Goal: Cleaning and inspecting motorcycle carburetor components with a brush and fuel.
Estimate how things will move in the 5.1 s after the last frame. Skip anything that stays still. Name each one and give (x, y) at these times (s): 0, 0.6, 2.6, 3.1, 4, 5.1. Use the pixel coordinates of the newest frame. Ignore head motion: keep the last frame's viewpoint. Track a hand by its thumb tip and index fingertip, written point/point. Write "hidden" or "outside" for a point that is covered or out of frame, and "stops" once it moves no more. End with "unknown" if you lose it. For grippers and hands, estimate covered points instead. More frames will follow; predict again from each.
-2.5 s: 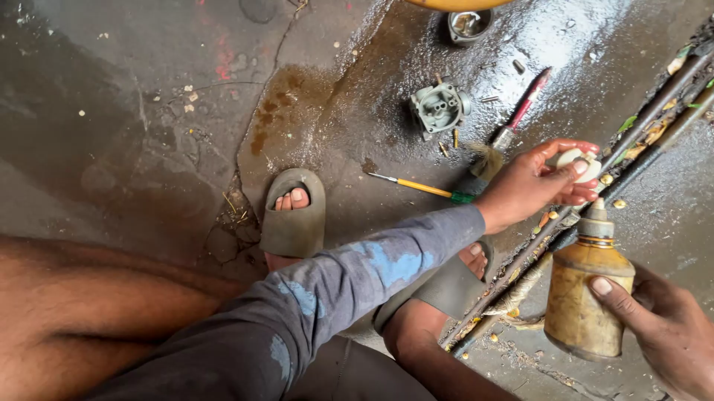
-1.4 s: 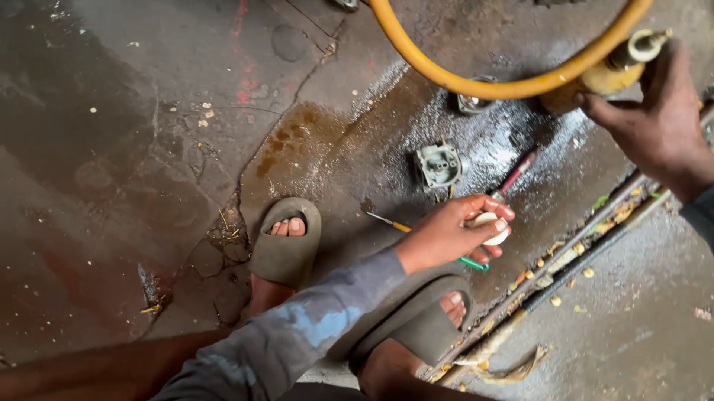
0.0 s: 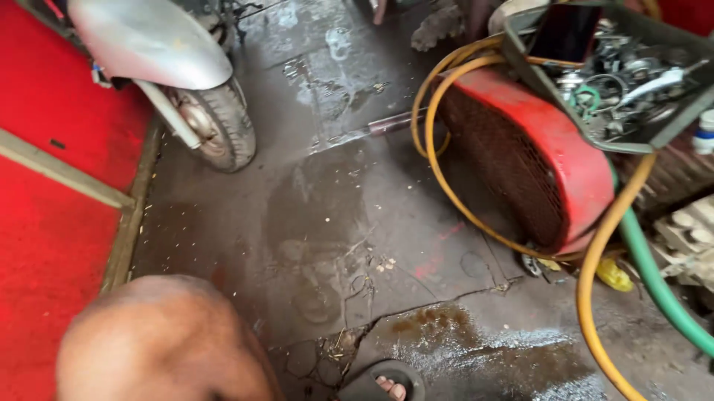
white plastic carburetor float: hidden (488, 352) (472, 370) (483, 353) (501, 359) (496, 382)
round metal float bowl: hidden (535, 397) (459, 253) (458, 251) stops
left hand: (284, 358)/(294, 383) (476, 311)/(498, 331) (442, 309)/(488, 340) (456, 303)/(496, 325) (482, 312)/(514, 333) (493, 388)/(495, 357)

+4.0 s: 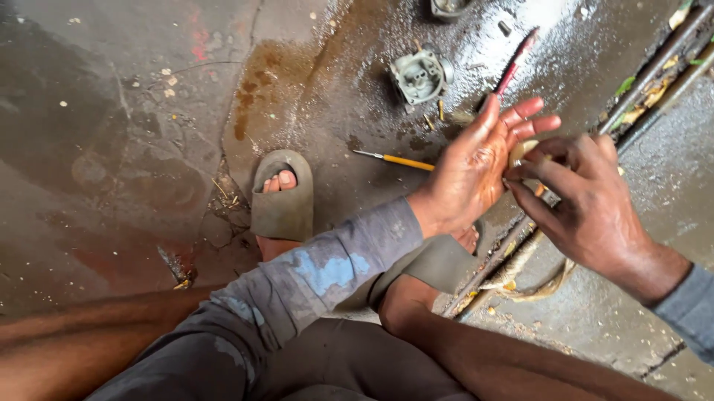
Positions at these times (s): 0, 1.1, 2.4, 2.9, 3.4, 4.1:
white plastic carburetor float: (522, 154) (524, 177) (545, 141) (559, 128) (562, 105) (576, 118)
tiny float needle valve: hidden hidden (564, 154) (582, 146) (602, 135) (604, 125)
left hand: (486, 99)/(544, 108) (520, 185)/(522, 147) (537, 150)/(550, 113) (558, 150)/(557, 103) (518, 101)/(566, 102) (538, 114)/(577, 89)
right hand: (514, 193)/(518, 171) (565, 153)/(576, 149) (564, 164)/(576, 161) (580, 154)/(594, 151) (601, 145)/(622, 137) (602, 137)/(621, 132)

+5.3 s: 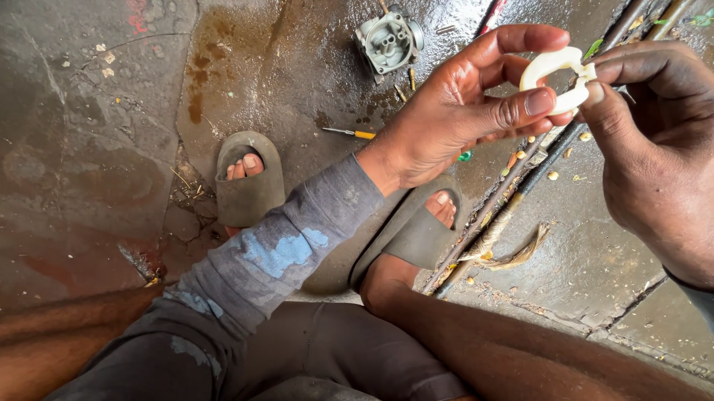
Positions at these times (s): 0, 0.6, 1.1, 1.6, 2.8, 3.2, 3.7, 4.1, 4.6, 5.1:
white plastic carburetor float: (556, 80) (551, 69) (450, 96) (414, 95) (309, 49) (289, 34) outside (307, 50) (365, 193) (385, 204)
round metal float bowl: hidden hidden outside outside outside outside (552, 61) (530, 79) (454, 23) (387, 29)
tiny float needle valve: (585, 78) hidden hidden hidden hidden hidden outside hidden hidden hidden
left hand: (537, 101)/(554, 46) (537, 95)/(552, 37) (502, 97)/(499, 95) (457, 89)/(455, 96) (344, 25)/(353, 42) (328, 9)/(339, 23) outside outside (384, 159)/(385, 166) (377, 157)/(385, 160)
right hand: (585, 90)/(588, 83) (589, 96)/(592, 88) (527, 93)/(529, 76) (472, 106)/(471, 85) (437, 21)/outside (518, 24)/outside (523, 89)/(580, 58) (495, 102)/(546, 73) (440, 53)/outside (396, 64)/outside

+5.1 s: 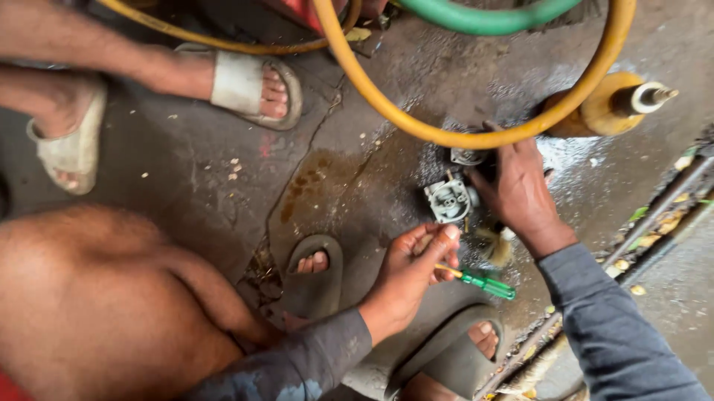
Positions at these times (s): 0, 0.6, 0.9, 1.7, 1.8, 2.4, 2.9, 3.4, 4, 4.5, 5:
white plastic carburetor float: (454, 276) (471, 290) (454, 266) (397, 184) (395, 184) (402, 187) (402, 190) (399, 213) (390, 193) (424, 208) (417, 216)
round metal float bowl: (469, 153) (463, 132) stops
grey metal carburetor body: (448, 200) (448, 200) (448, 200) (448, 200) (453, 187) (439, 190) (427, 193) (434, 203) (429, 194) stops
tiny float needle valve: hidden hidden hidden (401, 133) (400, 133) (407, 136) (408, 139) hidden hidden hidden (446, 179)
left hand: (452, 237)/(457, 241) (501, 289)/(503, 291) (455, 229)/(457, 239) (378, 144)/(392, 150) (381, 146)/(395, 150) (389, 145)/(402, 152) (396, 149)/(402, 157) (395, 181)/(398, 174) (391, 158)/(392, 161) (427, 172)/(433, 182) (425, 180)/(435, 191)
right hand: (470, 173)/(488, 125) (573, 306)/(568, 284) (592, 214)/(599, 207) (426, 208)/(495, 184) (432, 206)/(486, 182) (367, 224)/(396, 198) (407, 210)/(463, 187) (412, 205)/(467, 195) (460, 190)/(471, 180) (510, 175)/(516, 170) (457, 189)/(462, 167)

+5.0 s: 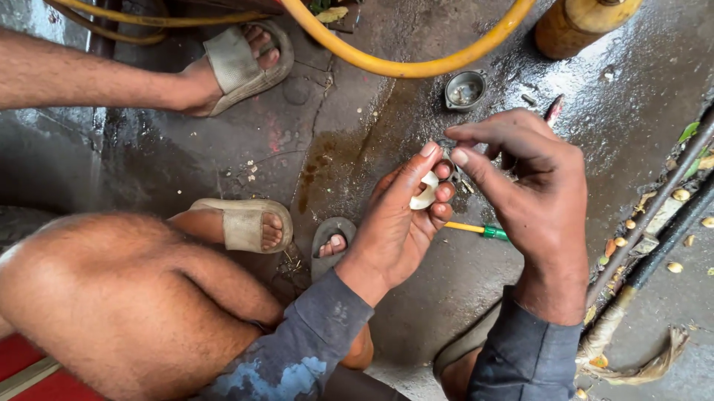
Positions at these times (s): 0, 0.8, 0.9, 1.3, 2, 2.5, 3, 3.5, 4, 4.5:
white plastic carburetor float: (424, 190) (414, 170) (413, 168) (388, 151) (363, 170) (364, 167) (391, 156) (393, 161) (398, 161) (389, 161)
tiny float needle valve: (446, 146) (447, 140) (435, 151) (391, 159) (365, 194) hidden hidden hidden hidden hidden
left hand: (426, 151)/(440, 162) (386, 153)/(441, 126) (385, 156)/(436, 120) (366, 155)/(400, 89) (336, 195)/(369, 93) (338, 197)/(357, 89) (380, 191)/(349, 95) (395, 214)/(313, 145) (395, 216)/(318, 150) (402, 217)/(324, 149)
right hand: (459, 154)/(461, 129) (455, 143)/(459, 139) (445, 151)/(451, 146) (404, 164)/(409, 149) (375, 198)/(381, 174) (375, 197)/(382, 179) (405, 185)/(405, 165) (448, 163)/(419, 119) (448, 160)/(424, 115) (441, 172)/(419, 133)

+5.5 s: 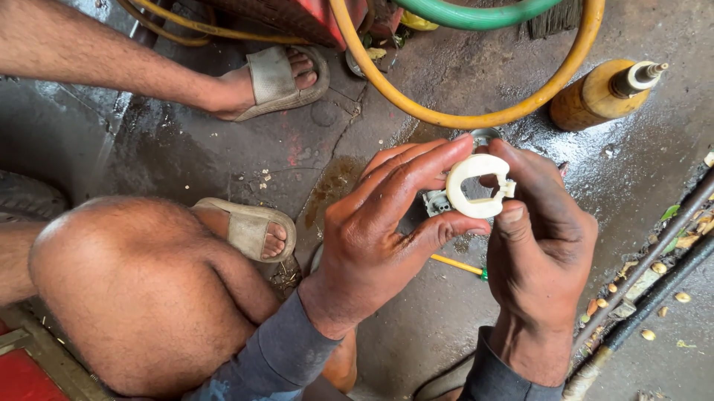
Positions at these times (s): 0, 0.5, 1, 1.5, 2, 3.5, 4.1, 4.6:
white plastic carburetor float: (479, 186) (459, 170) (459, 172) (447, 173) (408, 165) (470, 211) (466, 221) (461, 215)
thin metal float pin: hidden hidden hidden hidden hidden (540, 210) (519, 202) (519, 200)
left hand: (482, 228)/(462, 148) (477, 207)/(442, 128) (481, 200)/(445, 132) (469, 200)/(416, 124) (435, 187)/(376, 125) (490, 262)/(465, 179) (489, 270)/(455, 198) (486, 261)/(446, 191)
right hand: (504, 205)/(505, 162) (574, 185)/(591, 175) (534, 189)/(542, 183) (532, 182)/(542, 182) (539, 182)/(547, 181) (558, 219)/(570, 208) (539, 212)/(550, 202) (535, 215)/(550, 217)

